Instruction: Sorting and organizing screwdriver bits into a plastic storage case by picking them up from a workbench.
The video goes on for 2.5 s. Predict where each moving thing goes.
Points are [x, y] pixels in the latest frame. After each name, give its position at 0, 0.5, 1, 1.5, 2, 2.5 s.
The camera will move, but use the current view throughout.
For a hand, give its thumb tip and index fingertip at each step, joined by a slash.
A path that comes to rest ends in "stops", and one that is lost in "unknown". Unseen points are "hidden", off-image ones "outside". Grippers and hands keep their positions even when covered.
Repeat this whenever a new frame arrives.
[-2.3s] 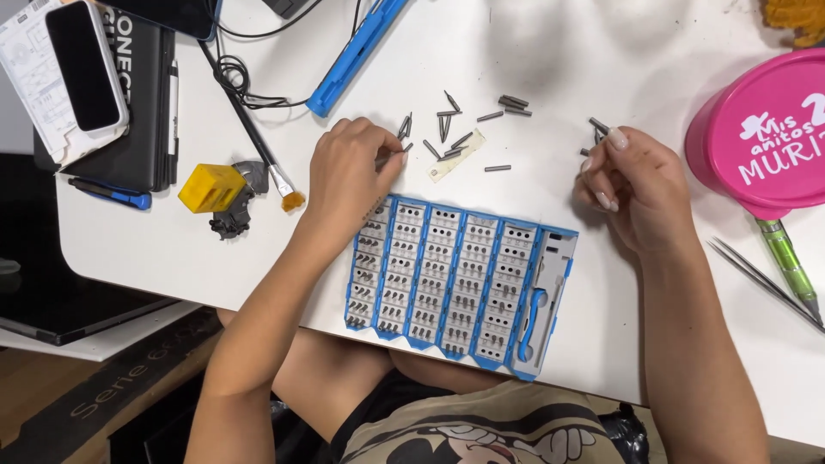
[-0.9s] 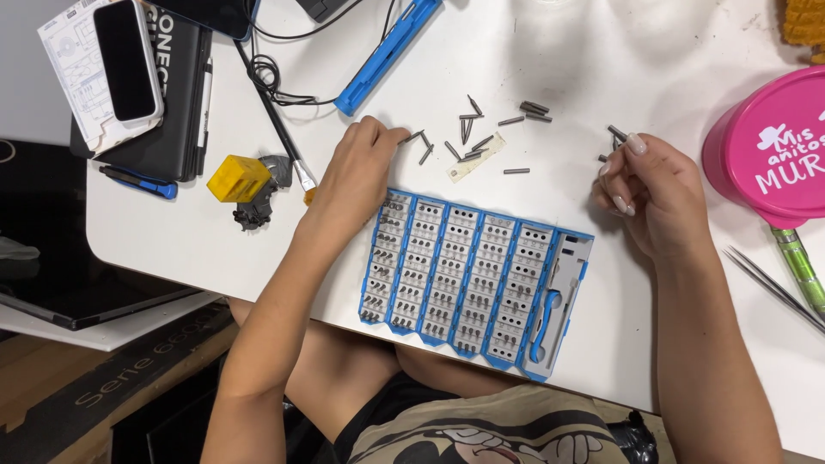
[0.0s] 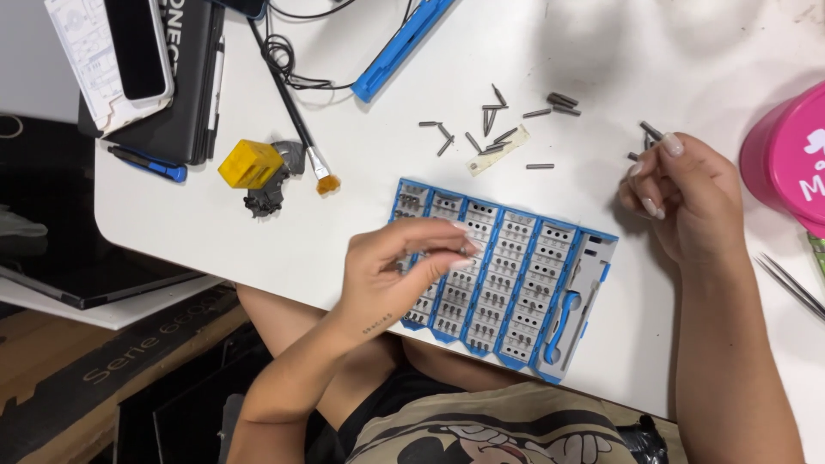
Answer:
small steel screwdriver bit: [462, 251] [459, 290] [459, 297] [457, 299] [461, 309] [452, 302]
left hand: [461, 260]/[460, 229] [454, 298]/[475, 271] [451, 305]/[481, 281] [445, 303]/[467, 277] [451, 314]/[480, 283] [443, 298]/[446, 285]

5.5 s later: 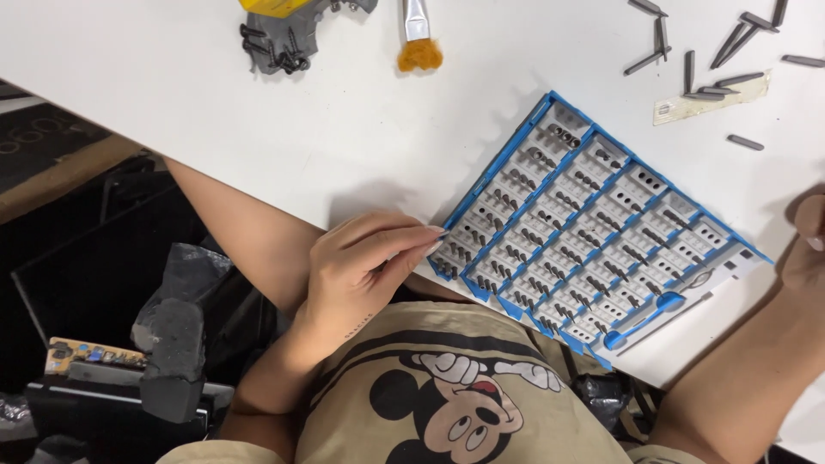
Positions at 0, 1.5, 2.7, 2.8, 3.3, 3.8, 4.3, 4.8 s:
small steel screwdriver bit: [442, 235] [468, 218] [497, 235] [498, 239] hidden hidden hidden hidden
left hand: [432, 242]/[435, 235] [484, 240]/[462, 212] [505, 236]/[489, 231] [501, 237]/[494, 230] [535, 213]/[517, 221] [705, 69]/[731, 48] [691, 108]/[700, 96] [695, 66]/[690, 55]
right hand: [807, 213]/[815, 234] outside outside outside outside outside outside outside

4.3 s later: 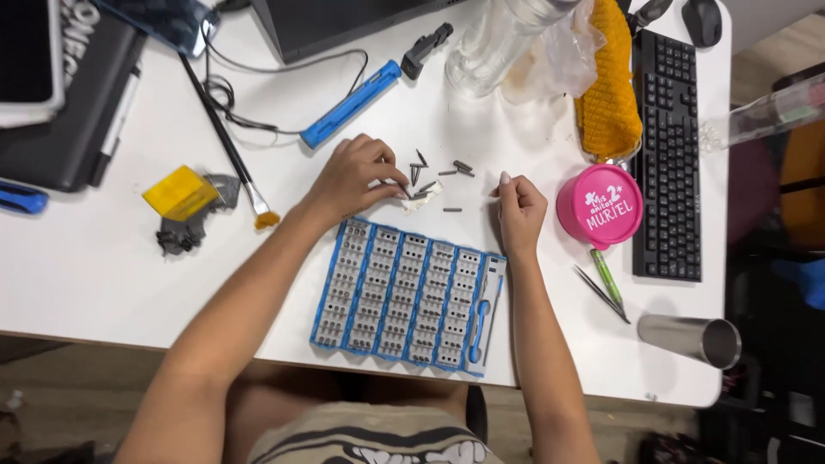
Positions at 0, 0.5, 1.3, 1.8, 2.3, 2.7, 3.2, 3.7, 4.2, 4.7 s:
small steel screwdriver bit: [416, 165] [416, 165] [416, 165] [411, 157] [441, 162] [565, 234] [637, 297] [635, 382] [632, 446] outside
left hand: [402, 191]/[400, 185] [395, 176]/[391, 173] [388, 165]/[388, 162] [388, 163]/[387, 161] [390, 170]/[387, 167] [393, 174]/[392, 170] [398, 170]/[398, 167] [396, 172]/[394, 171] stops
right hand: [505, 175]/[494, 194] [493, 177]/[489, 185] [439, 183]/[441, 163] [411, 161]/[416, 158] [449, 159]/[448, 150] [576, 226]/[579, 206] [665, 297]/[665, 293] [669, 398]/[667, 386] outside/[660, 460] outside

